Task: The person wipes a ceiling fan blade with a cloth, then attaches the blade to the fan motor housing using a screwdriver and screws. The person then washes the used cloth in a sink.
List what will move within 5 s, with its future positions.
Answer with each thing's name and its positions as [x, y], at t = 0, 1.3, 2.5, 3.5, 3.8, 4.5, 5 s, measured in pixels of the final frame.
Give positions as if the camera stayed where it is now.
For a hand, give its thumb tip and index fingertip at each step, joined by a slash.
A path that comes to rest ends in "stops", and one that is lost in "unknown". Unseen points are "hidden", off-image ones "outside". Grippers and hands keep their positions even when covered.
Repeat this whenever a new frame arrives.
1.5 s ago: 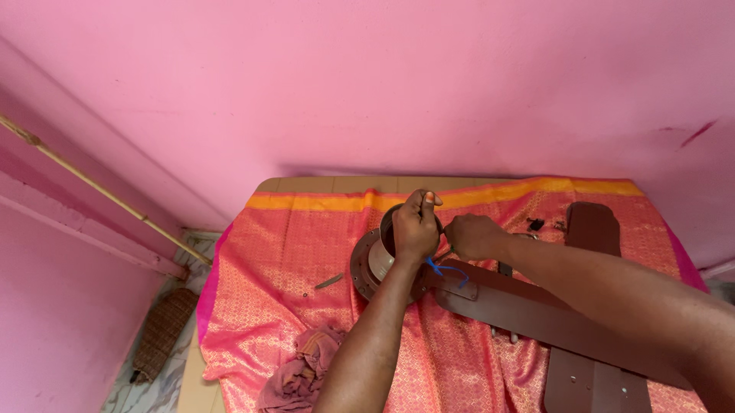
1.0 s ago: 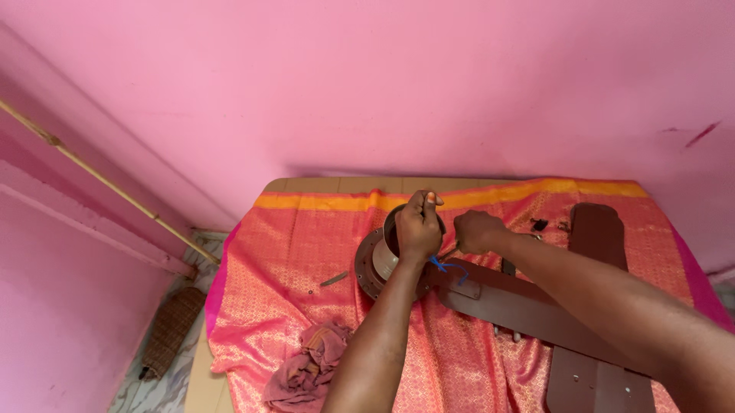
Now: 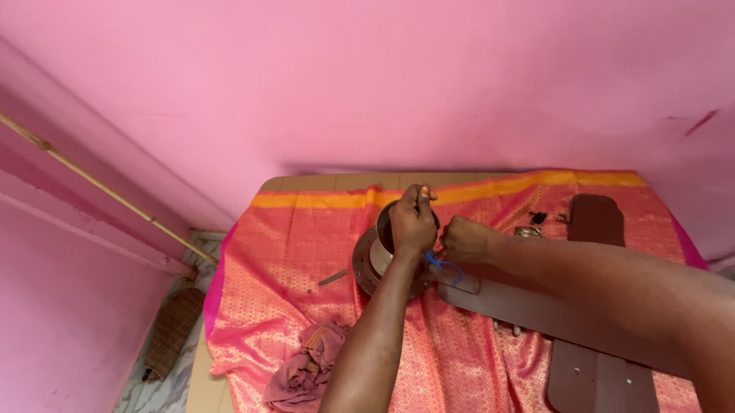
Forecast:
green-handled screwdriver: [443, 252] [470, 259] [443, 268] [442, 277] [442, 275] [440, 270] [446, 274]
left hand: [425, 187]/[429, 195] [428, 193]/[420, 197] [415, 196]/[413, 195] [423, 194]/[423, 197] stops
right hand: [454, 254]/[462, 249] [487, 260]/[493, 257] [453, 262]/[458, 258] [459, 288]/[466, 280] [461, 281]/[461, 276] [459, 285]/[465, 281] [454, 281]/[458, 276]

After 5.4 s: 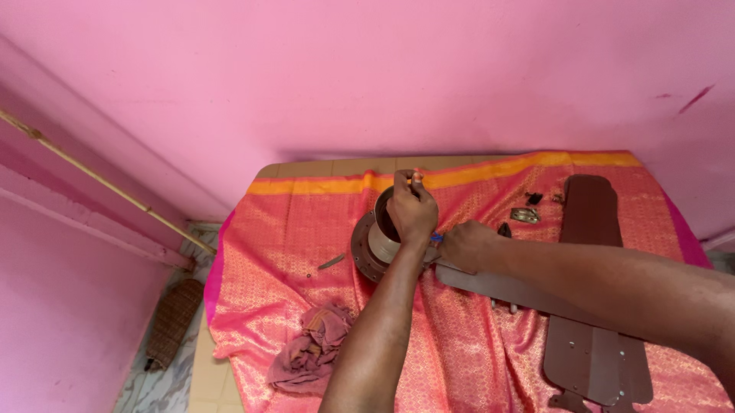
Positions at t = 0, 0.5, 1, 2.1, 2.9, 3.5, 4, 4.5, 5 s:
brown fan motor housing: [384, 240] [381, 240] [398, 240] [406, 237] [407, 240] [410, 242] [397, 233] [358, 213] [345, 214]
brown fan blade: [549, 303] [549, 303] [549, 303] [580, 286] [567, 283] [566, 290] [570, 243] [520, 190] [481, 177]
green-handled screwdriver: [449, 257] [454, 261] [443, 318] [455, 324] stops
left hand: [416, 174]/[416, 178] [409, 173]/[409, 176] [418, 184]/[414, 185] [407, 180]/[403, 185] [407, 180]/[403, 185] [408, 185]/[403, 190] [368, 182]/[367, 189] [323, 170]/[324, 178] [323, 162]/[322, 169]
right hand: [457, 261]/[462, 256] [463, 267]/[474, 260] [460, 325]/[462, 317] [502, 304]/[483, 242] [496, 275]/[513, 245] [493, 277]/[510, 253] [492, 242]/[503, 214] [451, 204]/[456, 179] [435, 186]/[429, 167]

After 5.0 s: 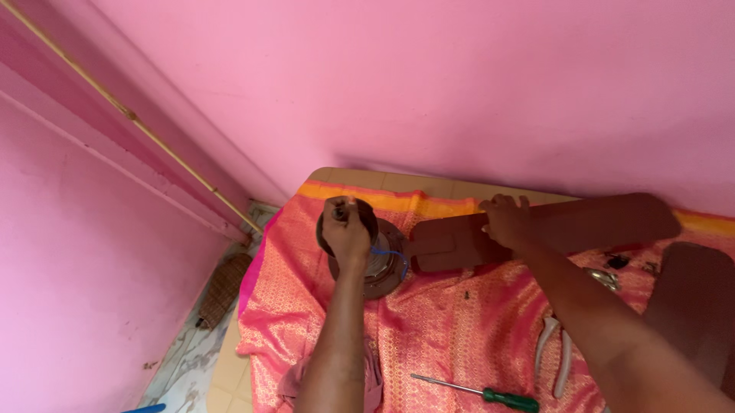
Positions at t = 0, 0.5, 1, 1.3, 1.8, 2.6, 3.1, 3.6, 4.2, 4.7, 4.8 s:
brown fan motor housing: [366, 252] [373, 261] [357, 270] [357, 270] [357, 270] [357, 270] [357, 270] hidden hidden hidden hidden
brown fan blade: [544, 231] [536, 248] [536, 248] [536, 248] [536, 248] [536, 248] [536, 248] [536, 248] hidden hidden hidden
dusty pink cloth: [367, 379] [367, 379] [367, 379] [335, 394] outside outside outside hidden hidden hidden hidden
left hand: [350, 195]/[350, 202] [383, 206]/[355, 201] [343, 300]/[341, 296] [348, 377]/[347, 370] [337, 366]/[337, 372] outside/[654, 351] outside outside outside unknown
right hand: [485, 230]/[482, 206] [506, 290]/[504, 283] [483, 320]/[478, 310] [432, 353]/[427, 338] [395, 399]/[383, 367] outside unknown

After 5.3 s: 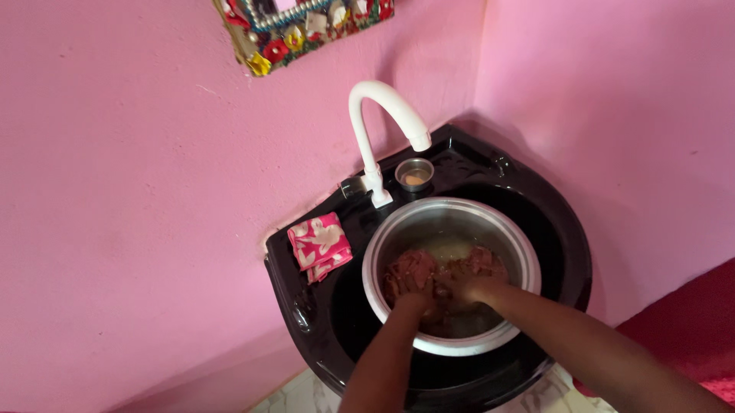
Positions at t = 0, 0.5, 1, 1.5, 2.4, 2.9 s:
dusty pink cloth: [442, 275] [451, 270] [467, 281] [465, 242] [460, 258] [457, 267]
left hand: [436, 313]/[430, 291] [447, 322]/[441, 307] [475, 287]/[467, 255] [453, 252]/[454, 245] [434, 271]/[430, 235] [463, 323]/[454, 303]
right hand: [437, 310]/[434, 273] [452, 304]/[452, 288] [461, 247]/[459, 250] [478, 194]/[477, 200] [462, 222]/[457, 214] [466, 291]/[465, 284]

